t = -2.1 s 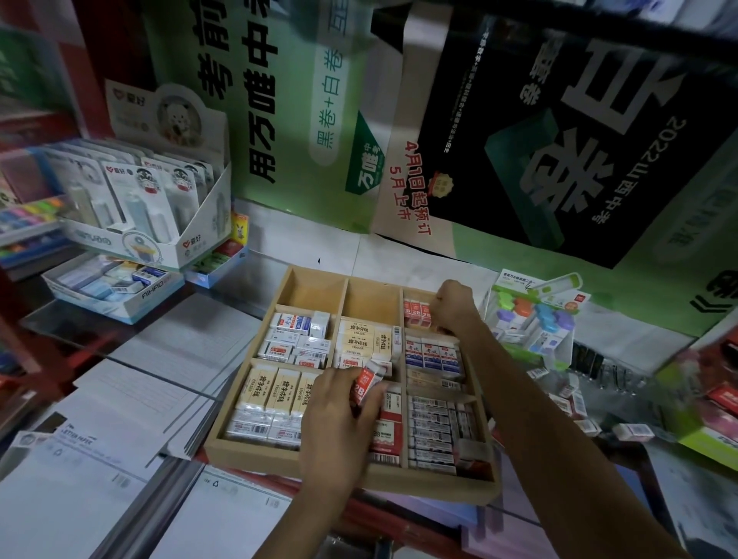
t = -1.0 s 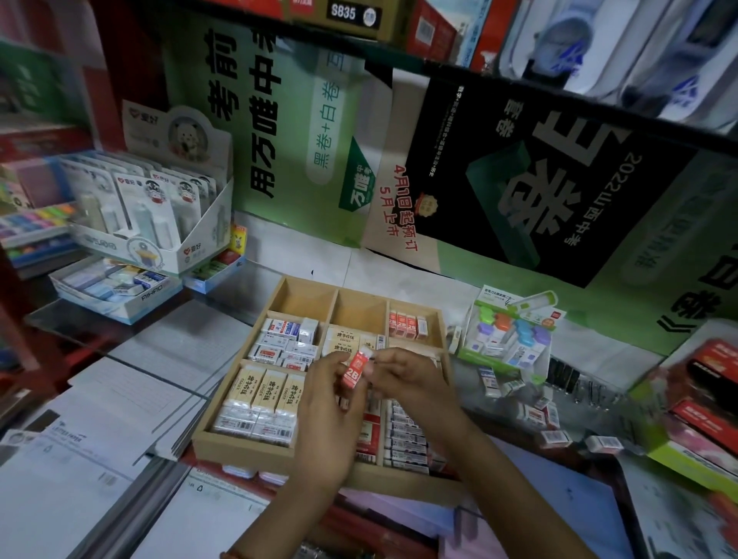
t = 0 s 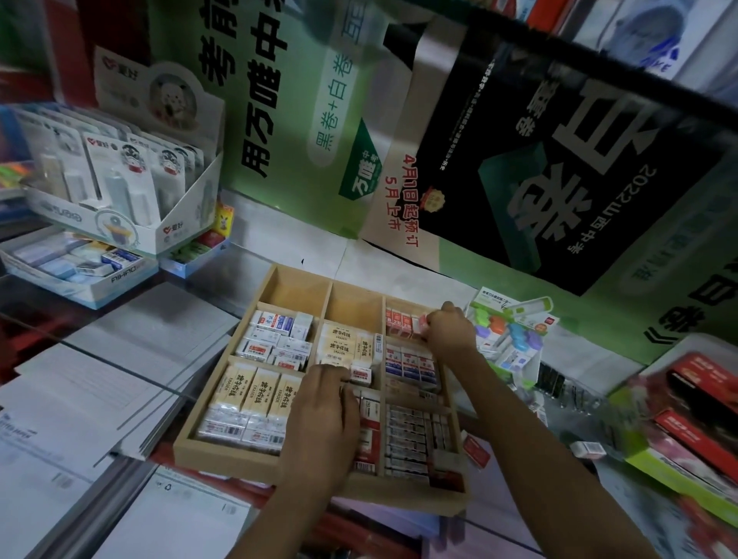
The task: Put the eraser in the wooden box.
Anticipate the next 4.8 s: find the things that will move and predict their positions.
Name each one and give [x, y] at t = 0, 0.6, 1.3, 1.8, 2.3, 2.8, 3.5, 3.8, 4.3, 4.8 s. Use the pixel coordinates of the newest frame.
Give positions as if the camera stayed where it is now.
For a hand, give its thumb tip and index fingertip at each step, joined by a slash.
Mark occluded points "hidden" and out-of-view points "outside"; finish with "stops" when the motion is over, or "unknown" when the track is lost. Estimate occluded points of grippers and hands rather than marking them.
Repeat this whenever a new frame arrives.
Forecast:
red 2B eraser: [554, 445] [554, 445] [554, 445] [554, 445] [554, 445] [554, 445] [554, 445] [552, 441] [549, 434] [551, 487]
left hand: [345, 378]/[353, 375] [340, 391]/[353, 382] [340, 395]/[355, 383] [340, 397]/[353, 387] [340, 398]/[354, 388] [340, 397]/[351, 388] [341, 397]/[351, 386] [347, 394]/[356, 387] [479, 461]/[502, 453] [531, 451]/[536, 455]
right hand: [423, 326]/[433, 320] [412, 330]/[421, 315] [410, 338]/[413, 325] [422, 331]/[423, 309] [414, 327]/[413, 311] [414, 326]/[422, 309] [402, 319]/[403, 319] [496, 380]/[496, 380] [544, 452]/[545, 424] [542, 486]/[538, 470]

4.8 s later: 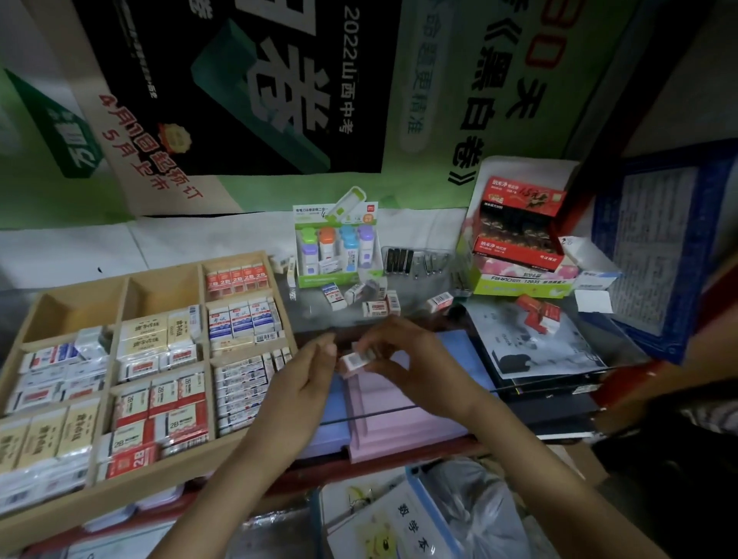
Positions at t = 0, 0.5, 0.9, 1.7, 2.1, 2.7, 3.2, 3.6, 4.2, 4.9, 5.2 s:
red 2B eraser: [355, 361] [289, 319] [185, 278] [211, 268] [213, 272] [204, 271] [219, 272] [219, 272] [206, 273] stops
red 2B eraser: [439, 302] [437, 304] [437, 303] [416, 313] [242, 257] [226, 271] [212, 246] [212, 268] [230, 273] [221, 273] [223, 270]
left hand: [333, 340]/[350, 339] [275, 320]/[290, 321] [192, 285]/[191, 294] [237, 271]/[199, 257] [215, 272]/[215, 257] [196, 273]/[197, 252] [175, 271]/[182, 251] [182, 273]/[191, 252] [200, 278]/[204, 264] [202, 272]/[206, 255] [210, 278]/[206, 258]
right hand: [370, 360]/[361, 350] [432, 309]/[445, 293] [428, 314]/[443, 289] [412, 338]/[420, 302] [243, 276]/[232, 254] [219, 280]/[204, 258] [217, 236]/[211, 231] [212, 250]/[208, 246] [219, 283]/[216, 260] [334, 273]/[320, 266] [220, 277]/[225, 262]

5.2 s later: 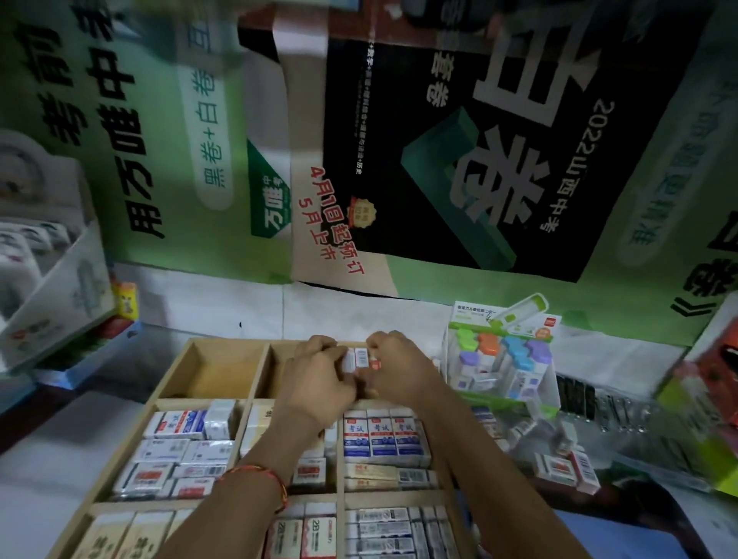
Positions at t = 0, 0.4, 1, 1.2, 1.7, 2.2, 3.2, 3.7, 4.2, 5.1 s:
red 2B eraser: [363, 358] [364, 363] [375, 348] [376, 358] [366, 362] [375, 362] [361, 362] stops
left hand: [348, 366]/[346, 339] [355, 366]/[349, 344] [357, 339]/[349, 338] [361, 350]/[354, 353] [355, 366]/[348, 347] [348, 354]/[349, 342] [333, 344]/[354, 353] unknown
right hand: [358, 367]/[364, 349] [366, 375]/[357, 363] [380, 337]/[378, 331] [384, 346]/[373, 339] [363, 377]/[356, 350] [387, 367]/[392, 366] [539, 343]/[546, 351] outside outside outside

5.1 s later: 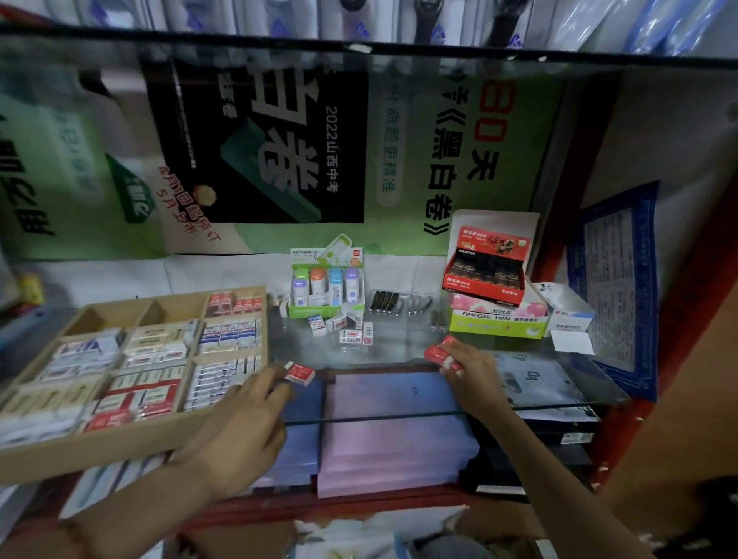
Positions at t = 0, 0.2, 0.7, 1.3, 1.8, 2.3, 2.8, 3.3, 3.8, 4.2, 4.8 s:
red eraser with white tip: [299, 372] [299, 372] [288, 371] [214, 303] [213, 296] [213, 296] hidden hidden hidden hidden hidden
red eraser with white tip: [437, 355] [393, 361] [342, 366] [342, 366] [342, 366] [330, 364] [236, 300] [240, 301] stops
red eraser with white tip: [450, 364] [409, 370] [367, 374] [367, 374] [367, 374] [367, 374] [367, 374] [367, 374] [367, 374] [367, 374] [360, 366]
red eraser with white tip: [451, 342] [440, 348] [440, 348] [440, 348] [440, 348] [440, 348] [440, 348] [440, 348] [440, 348] [440, 348] [339, 338]
left hand: [275, 417]/[294, 395] [261, 424]/[271, 407] [210, 382]/[211, 378] [167, 351]/[174, 319] [179, 351]/[184, 332] [192, 339]/[203, 324] [200, 317]/[200, 302] [196, 314]/[201, 304] [191, 310]/[202, 311] [196, 306]/[187, 295] [216, 381]/[231, 369]
right hand: [445, 366]/[440, 343] [406, 369]/[397, 359] [302, 376]/[292, 359] [227, 311]/[221, 311] [335, 348]/[326, 337] [325, 382]/[317, 356] [215, 307]/[234, 306] [234, 315]/[234, 303] [271, 291]/[275, 298] [445, 372]/[447, 337] [347, 361]/[360, 356]

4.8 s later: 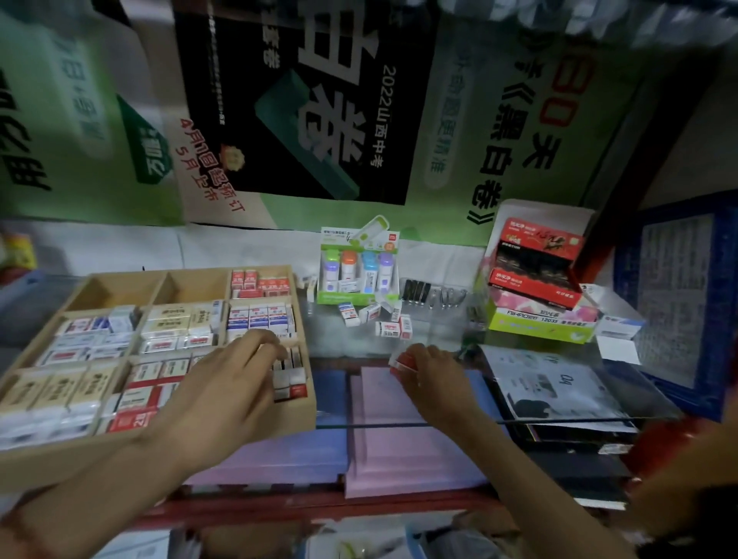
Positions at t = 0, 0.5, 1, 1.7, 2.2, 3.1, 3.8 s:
red eraser with white tip: [402, 363] [280, 325] [167, 288] [182, 292] [229, 264] [268, 268] [261, 274]
red eraser with white tip: [384, 332] [275, 314] [279, 268] [229, 284] hidden hidden hidden
left hand: [267, 381]/[280, 366] [262, 319]/[284, 325] [161, 276]/[189, 285] [181, 286]/[207, 295] [234, 273]/[247, 272] [258, 299]/[251, 285] [254, 300]/[250, 285]
right hand: [394, 359]/[406, 353] [264, 344]/[265, 319] [280, 266]/[281, 254] [229, 269]/[221, 254] [257, 281]/[260, 260] [288, 262]/[293, 267] [285, 275]/[285, 271]

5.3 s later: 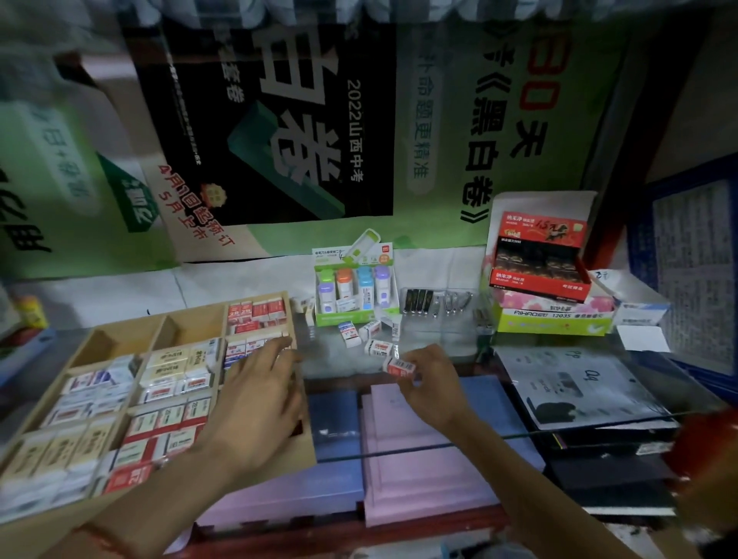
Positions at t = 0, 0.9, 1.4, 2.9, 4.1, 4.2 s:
red and white barcode eraser: [400, 368] [257, 315] [251, 318] [254, 323] stops
white eraser with red label: [382, 348] hidden hidden [390, 354] [289, 352] [268, 363]
left hand: [294, 386]/[301, 360] [204, 360]/[230, 327] [229, 351]/[233, 332] [272, 377]/[285, 370] [285, 356]/[308, 355] [261, 367]/[286, 362]
right hand: [405, 377]/[402, 370] [282, 316]/[275, 310] [285, 308]/[282, 307] [382, 359]/[392, 343] [283, 386]/[277, 349] [262, 388]/[262, 363]

